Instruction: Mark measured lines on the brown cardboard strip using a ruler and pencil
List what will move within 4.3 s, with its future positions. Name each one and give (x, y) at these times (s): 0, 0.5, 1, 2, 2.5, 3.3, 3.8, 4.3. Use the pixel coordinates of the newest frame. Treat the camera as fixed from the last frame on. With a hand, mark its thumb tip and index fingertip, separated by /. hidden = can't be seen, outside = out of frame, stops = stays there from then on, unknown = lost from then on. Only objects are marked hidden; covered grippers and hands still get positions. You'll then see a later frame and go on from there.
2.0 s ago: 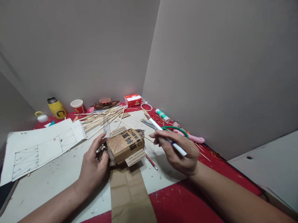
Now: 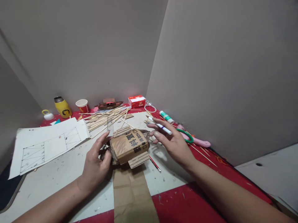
cardboard boat model: (130, 147) (133, 152) (137, 155) (140, 141) (134, 147) (126, 137) (115, 129) (113, 129)
white pen with purple clip: (161, 126) (153, 132) (152, 136) (159, 130) (155, 133) (165, 133) (169, 145) outside
brown cardboard strip: (133, 195) (133, 195) (133, 195) (133, 195) (133, 195) (133, 195) (133, 195) (128, 186)
left hand: (108, 150)/(109, 133) (109, 153)/(114, 135) (112, 156)/(117, 137) (121, 149)/(115, 143) (122, 152)/(121, 143) (114, 147)/(116, 145) (107, 141)/(108, 138) (105, 141)/(105, 138)
right hand: (153, 132)/(151, 120) (146, 139)/(143, 129) (143, 143)/(141, 134) (147, 135)/(147, 129) (145, 138)/(144, 131) (167, 128)/(162, 133) (159, 147)/(153, 148) (158, 217)/(144, 214)

